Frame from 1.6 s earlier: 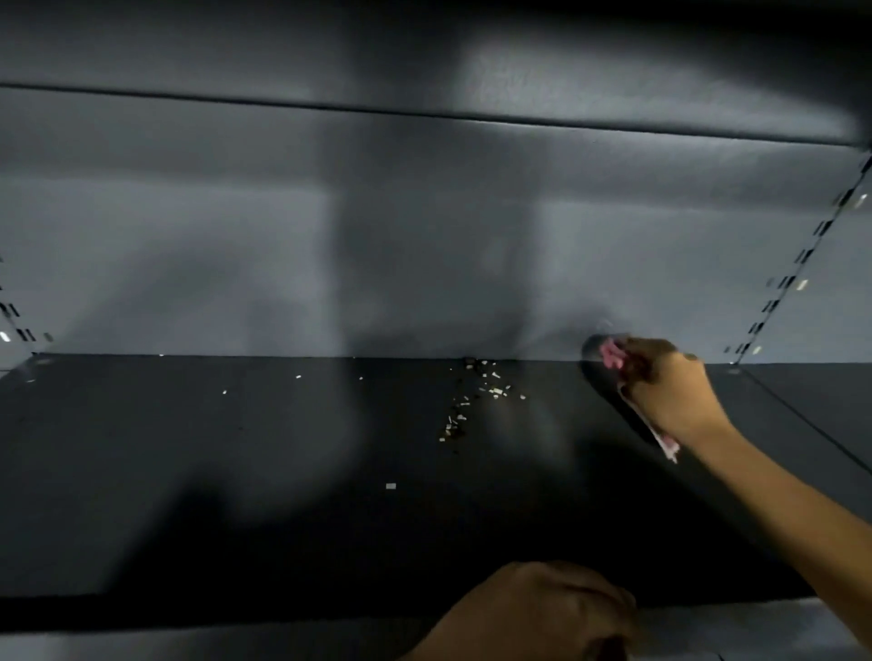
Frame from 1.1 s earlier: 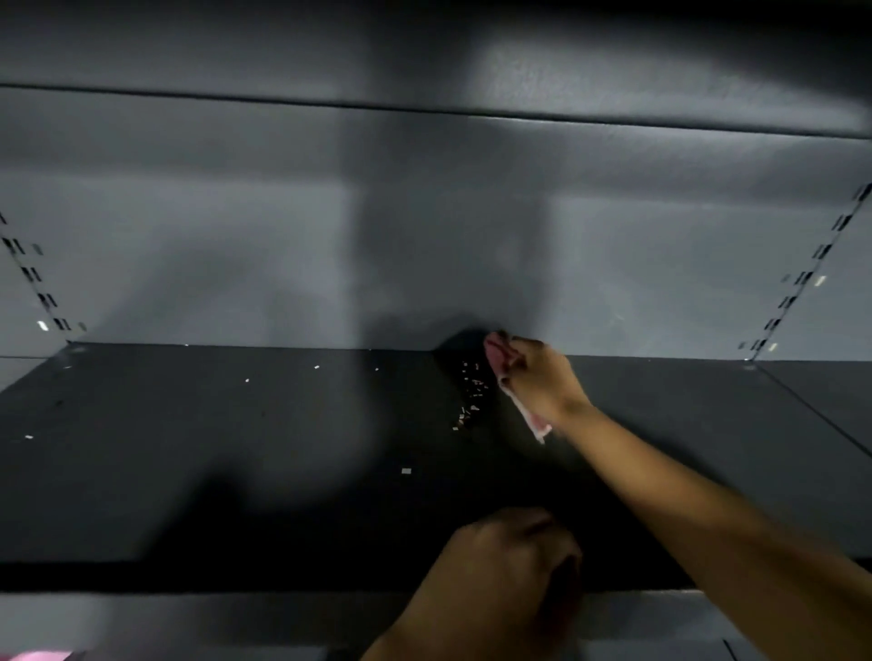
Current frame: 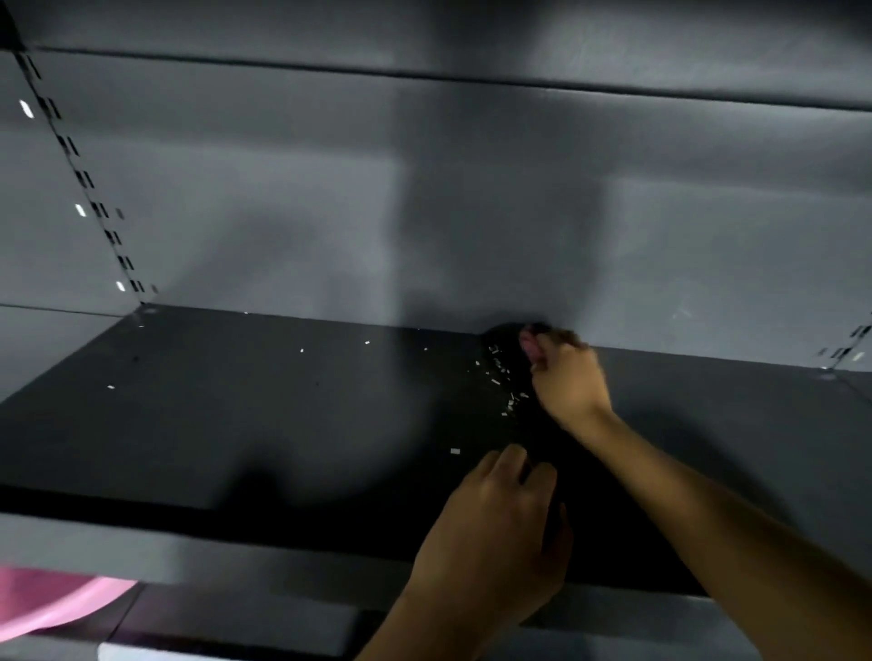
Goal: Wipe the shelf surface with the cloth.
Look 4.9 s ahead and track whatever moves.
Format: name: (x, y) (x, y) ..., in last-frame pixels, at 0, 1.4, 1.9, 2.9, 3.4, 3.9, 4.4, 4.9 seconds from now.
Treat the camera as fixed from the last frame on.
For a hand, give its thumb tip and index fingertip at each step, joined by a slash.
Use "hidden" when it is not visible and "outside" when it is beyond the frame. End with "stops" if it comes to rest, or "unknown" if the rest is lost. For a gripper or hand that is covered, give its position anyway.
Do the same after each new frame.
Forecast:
pink cloth: (533, 348) (552, 373) (522, 371) (427, 389) (382, 397) (551, 355) (302, 350) (429, 336)
left hand: (561, 507)/(549, 503) (567, 507)/(548, 502) (510, 531)/(492, 539) (504, 543)/(483, 561) (490, 536)/(469, 554) (397, 500)/(378, 509) (256, 493)/(251, 495) (252, 504)/(255, 503)
right hand: (544, 356)/(529, 339) (540, 393)/(558, 371) (520, 355)/(488, 344) unknown

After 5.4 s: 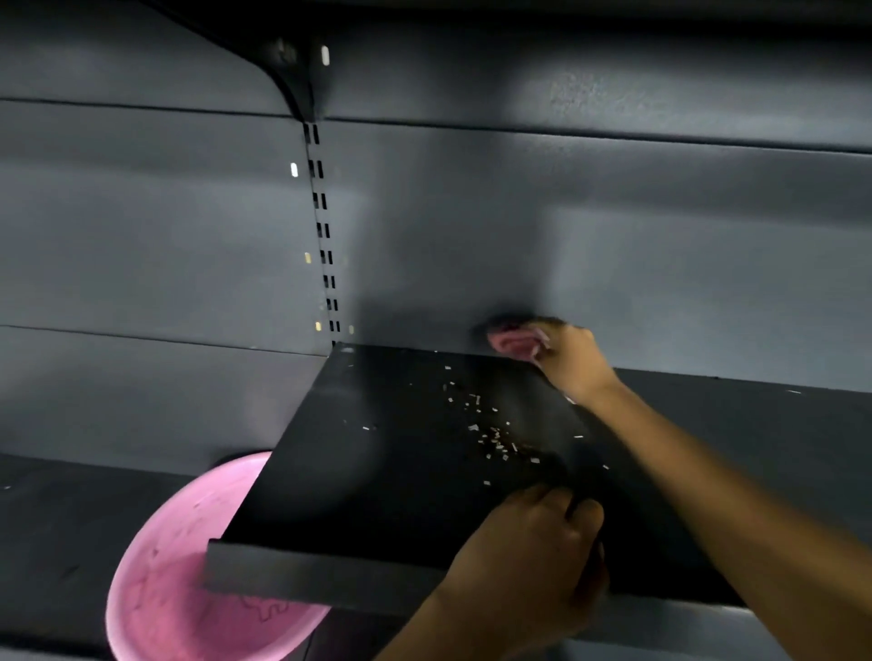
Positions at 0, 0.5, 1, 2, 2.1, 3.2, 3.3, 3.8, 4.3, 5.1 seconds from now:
pink cloth: (518, 342) (417, 351) (567, 404) (435, 440) (406, 430) (337, 349) (334, 363) (437, 349) (380, 366) (409, 381)
left hand: (604, 564)/(589, 547) (583, 535)/(571, 511) (581, 526)/(568, 533) (468, 520)/(456, 535) (437, 511)/(428, 528) (424, 526)/(404, 528) (421, 538)/(402, 533) (317, 545)/(315, 535) (300, 552)/(307, 547) (286, 538)/(286, 539)
right hand: (540, 351)/(515, 337) (420, 353)/(403, 335) (577, 431)/(563, 386) (440, 498)/(437, 420) (394, 455)/(394, 413) (370, 345)/(329, 330) (362, 354)/(327, 343) (450, 349)/(436, 338) (393, 369)/(357, 377) (397, 392)/(392, 376)

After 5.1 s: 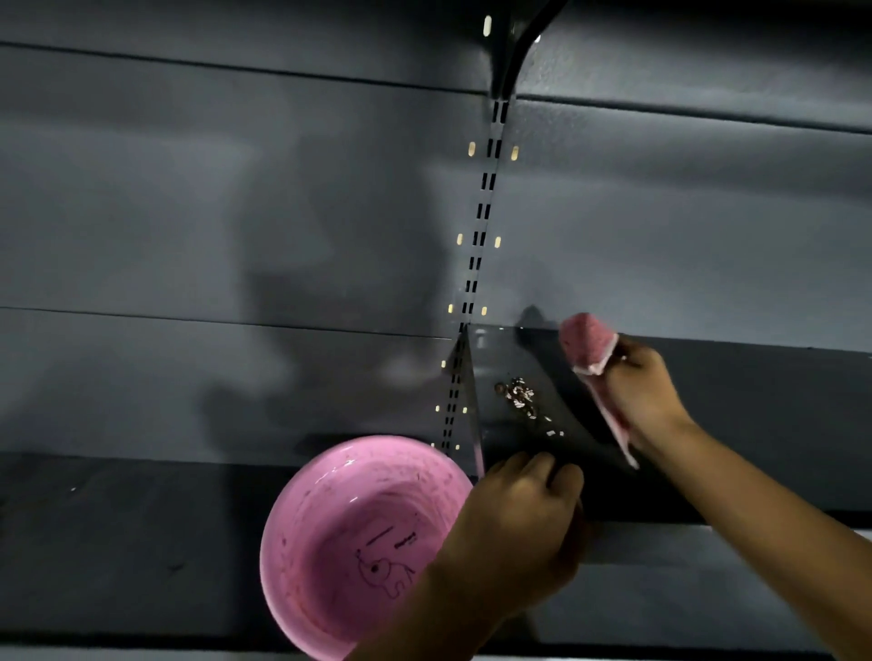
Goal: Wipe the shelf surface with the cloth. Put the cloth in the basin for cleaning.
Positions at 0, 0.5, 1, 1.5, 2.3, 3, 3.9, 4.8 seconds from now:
pink cloth: (593, 357) (499, 368) (419, 371) (511, 363) (362, 453) (354, 449) (329, 528) (358, 472)
left hand: (573, 504)/(561, 506) (473, 450)/(461, 470) (314, 475)/(318, 487) (341, 483)/(346, 499) (300, 422)/(300, 434) (300, 439)/(330, 450) (411, 463)/(313, 395) (333, 464)/(318, 404)
right hand: (580, 368)/(571, 353) (517, 368)/(503, 355) (436, 367)/(427, 359) (517, 362)/(507, 347) (398, 401)/(377, 405) (381, 374)/(397, 396) (340, 450)/(336, 453) (371, 450)/(359, 385)

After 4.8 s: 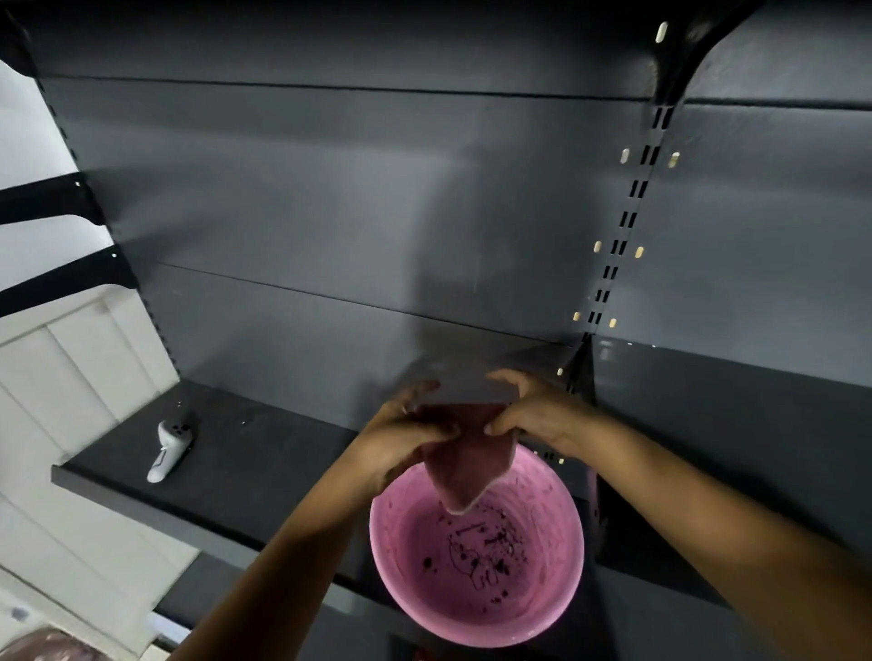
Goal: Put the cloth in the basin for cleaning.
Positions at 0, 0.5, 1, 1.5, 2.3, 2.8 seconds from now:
pink cloth: (469, 452) (471, 452) (436, 421) (465, 550) (464, 556) (458, 559)
left hand: (449, 439)/(442, 384) (434, 444)/(439, 440) (403, 396)/(422, 412) (418, 566)/(432, 539) (436, 560)/(445, 535) (442, 584)/(453, 539)
right hand: (484, 434)/(479, 374) (490, 421)/(491, 418) (455, 420)/(462, 388) (485, 567)/(492, 544) (486, 560)/(477, 537) (470, 583)/(459, 565)

